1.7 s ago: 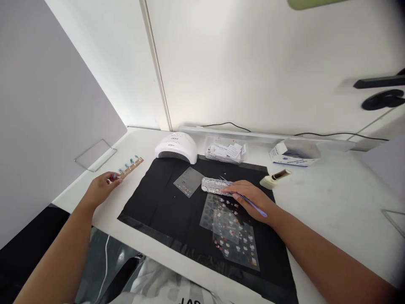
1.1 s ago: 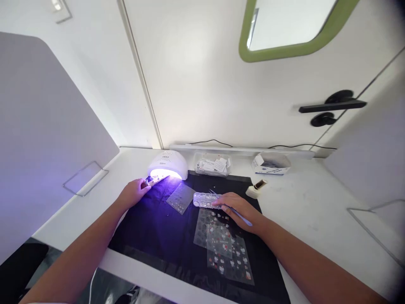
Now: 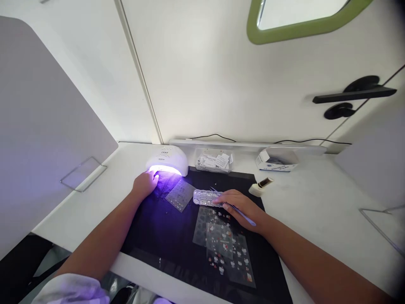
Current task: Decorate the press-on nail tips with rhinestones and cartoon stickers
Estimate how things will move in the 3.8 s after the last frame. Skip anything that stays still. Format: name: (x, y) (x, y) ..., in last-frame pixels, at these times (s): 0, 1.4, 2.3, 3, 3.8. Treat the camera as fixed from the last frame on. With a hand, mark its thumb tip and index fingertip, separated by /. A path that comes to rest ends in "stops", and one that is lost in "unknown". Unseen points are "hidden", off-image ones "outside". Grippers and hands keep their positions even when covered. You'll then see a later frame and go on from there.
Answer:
left hand: (159, 177)/(156, 172) (175, 156)/(173, 148) stops

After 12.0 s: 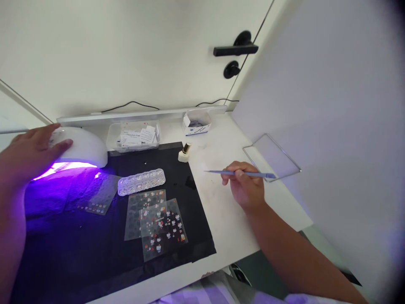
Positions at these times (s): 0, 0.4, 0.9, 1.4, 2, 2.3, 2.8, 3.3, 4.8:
blue tweezers: (240, 173) (193, 236) (141, 287) (170, 216) (174, 204) (172, 204) (171, 204) (170, 206) (170, 211)
small white wipe: (201, 169) (167, 214) (115, 261) (115, 223) (112, 218) (110, 215) (111, 215) (111, 212) (101, 210)
left hand: (67, 140)/(54, 124) (95, 209)/(93, 170) (91, 279)/(91, 281) (99, 228)/(106, 227) (101, 219)/(107, 218) (99, 217)/(108, 214) (100, 216)/(108, 217) (101, 215)/(102, 217) (94, 209)/(99, 208)
right hand: (236, 170)/(228, 171) (204, 253)/(205, 255) outside (164, 213)/(154, 215) (164, 205)/(157, 204) (163, 204)/(155, 204) (162, 204)/(155, 205) (161, 207)/(155, 207) (162, 212)/(154, 212)

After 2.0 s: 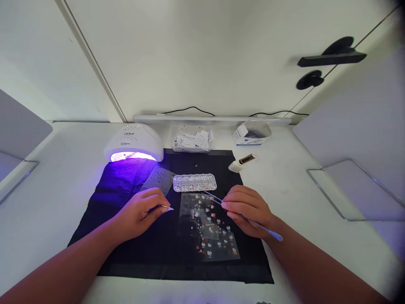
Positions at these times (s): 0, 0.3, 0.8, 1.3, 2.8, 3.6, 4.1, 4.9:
blue tweezers: (242, 215) (240, 214) (239, 213) (237, 215) (228, 219) (231, 218) stops
small white wipe: (168, 209) (167, 205) (167, 205) (167, 203) (161, 199) (159, 192) stops
left hand: (165, 207)/(170, 208) (164, 205)/(171, 204) (165, 205)/(170, 207) (164, 203)/(164, 205) (161, 197)/(165, 197) (160, 192)/(157, 190) (160, 192)/(159, 195) (158, 192)/(158, 196)
right hand: (229, 212)/(222, 209) (228, 210)/(220, 209) (227, 211)/(220, 209) (226, 213)/(219, 211) (217, 217)/(211, 215) (218, 217)/(212, 215) stops

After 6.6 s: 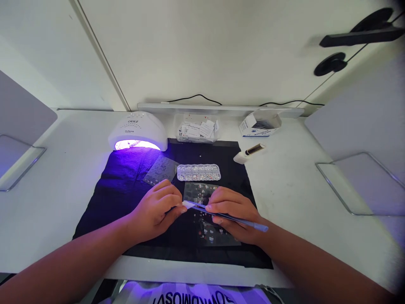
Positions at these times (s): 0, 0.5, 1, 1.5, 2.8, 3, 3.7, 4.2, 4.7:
blue tweezers: (228, 216) (229, 213) (235, 208) (229, 201) (229, 200) (228, 202) (231, 202) (233, 209) (241, 219)
small white wipe: (188, 204) (184, 202) (183, 201) (185, 203) (184, 201) (183, 203) (180, 200) (182, 202) (186, 204)
left hand: (183, 207)/(180, 209) (179, 203)/(179, 202) (179, 201)/(178, 202) (181, 205)/(181, 203) (181, 209)/(183, 203) (182, 209)/(184, 205) (179, 203)/(180, 203) (180, 206)/(182, 200) (186, 214)/(187, 216)
right hand: (215, 220)/(205, 212) (221, 218)/(210, 212) (232, 214)/(221, 207) (227, 205)/(217, 201) (226, 203)/(217, 202) (226, 205)/(218, 202) (225, 206)/(217, 200) (224, 211)/(217, 206) (228, 217)/(226, 221)

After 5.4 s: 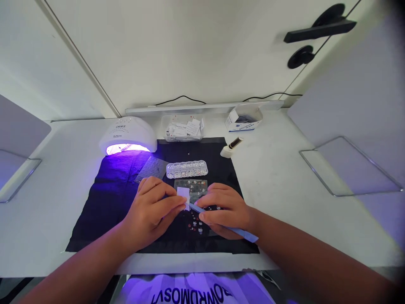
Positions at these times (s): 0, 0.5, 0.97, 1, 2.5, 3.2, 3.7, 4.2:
blue tweezers: (220, 222) (218, 222) (221, 218) (220, 218) (224, 211) (225, 210) (226, 208) (230, 202)
small white wipe: (184, 198) (184, 203) (181, 202) (181, 202) (179, 208) (183, 204) (183, 203) (180, 201)
left hand: (180, 204)/(185, 202) (179, 204)/(185, 204) (174, 204)/(180, 202) (174, 204)/(180, 202) (178, 204)/(182, 199) (177, 204)/(181, 198) (178, 203)/(181, 198) (175, 202)/(178, 197)
right hand: (207, 219)/(202, 219) (205, 220)/(201, 222) (211, 221)/(204, 222) (210, 220)/(204, 222) (219, 217)/(211, 218) (220, 214)/(212, 216) (221, 213)/(212, 213) (223, 209)/(216, 207)

